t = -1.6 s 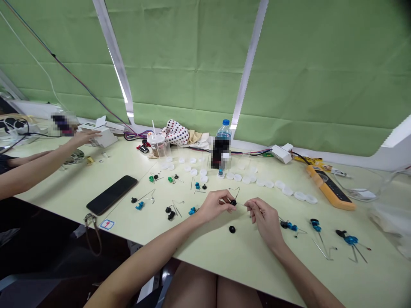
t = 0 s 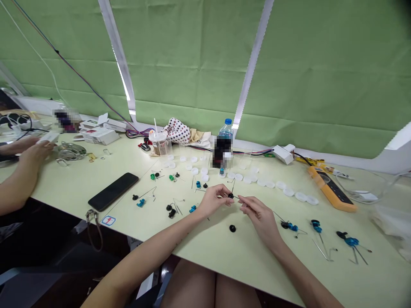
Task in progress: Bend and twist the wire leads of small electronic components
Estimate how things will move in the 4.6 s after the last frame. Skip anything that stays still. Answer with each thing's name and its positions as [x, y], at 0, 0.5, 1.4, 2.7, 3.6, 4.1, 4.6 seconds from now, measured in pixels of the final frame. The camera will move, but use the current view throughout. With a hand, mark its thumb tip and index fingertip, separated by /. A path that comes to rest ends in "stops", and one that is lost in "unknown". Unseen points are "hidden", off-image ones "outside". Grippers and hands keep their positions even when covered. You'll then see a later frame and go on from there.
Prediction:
thin L-shaped metal wire: [238, 198] [239, 200] [239, 201] [241, 204] [239, 198] [247, 203] [242, 201]

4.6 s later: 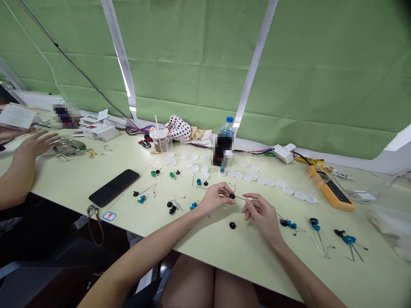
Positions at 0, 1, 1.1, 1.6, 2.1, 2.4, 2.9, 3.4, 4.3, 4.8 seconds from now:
black round component with wire lead: [232, 196] [231, 194] [232, 195] [232, 196] [230, 191] [229, 187] [228, 189] [227, 188] [227, 186] [230, 189]
thin L-shaped metal wire: [242, 198] [240, 198] [240, 199] [241, 201] [240, 199] [238, 205] [234, 212] [233, 216] stops
black round disc component: [232, 225] [232, 225] [232, 225] [232, 225] [232, 225] [232, 225] [232, 225] [232, 225] [233, 226] [237, 208]
left hand: [237, 203]/[231, 196] [236, 200]/[231, 195] [236, 201]/[231, 195] [236, 204]/[233, 196] [235, 197]/[230, 193] [231, 189]/[232, 185] [230, 189]/[229, 187] [227, 186]/[230, 185] [226, 186]/[227, 185] [228, 189]/[230, 186]
right hand: [248, 200]/[244, 198] [247, 203]/[240, 201] [248, 202]/[241, 202] [249, 198]/[243, 199] [249, 199]/[244, 199] [243, 201]/[241, 209] [242, 207]/[238, 209] [240, 210]/[237, 210] [233, 229]/[233, 227] [236, 209]/[232, 209]

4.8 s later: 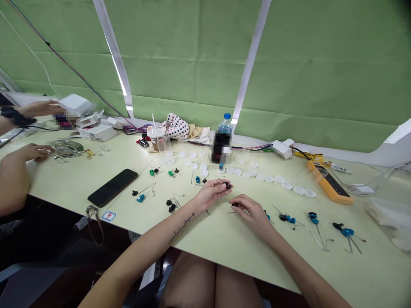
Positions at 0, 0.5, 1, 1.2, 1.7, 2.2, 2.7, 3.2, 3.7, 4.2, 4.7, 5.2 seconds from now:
black round disc component: [235, 204] [238, 188] [243, 193] [242, 195] [240, 196] stops
left hand: [226, 186]/[228, 183] [225, 187]/[226, 184] [228, 188]/[229, 185] [229, 189]/[230, 187] [231, 192]/[232, 188] stops
right hand: [235, 206]/[230, 206] [239, 190]/[235, 189] [242, 196]/[238, 187] [240, 197]/[240, 196] [238, 199]/[238, 198] [240, 197]/[237, 195] [243, 196]/[237, 191] [242, 197]/[238, 193] stops

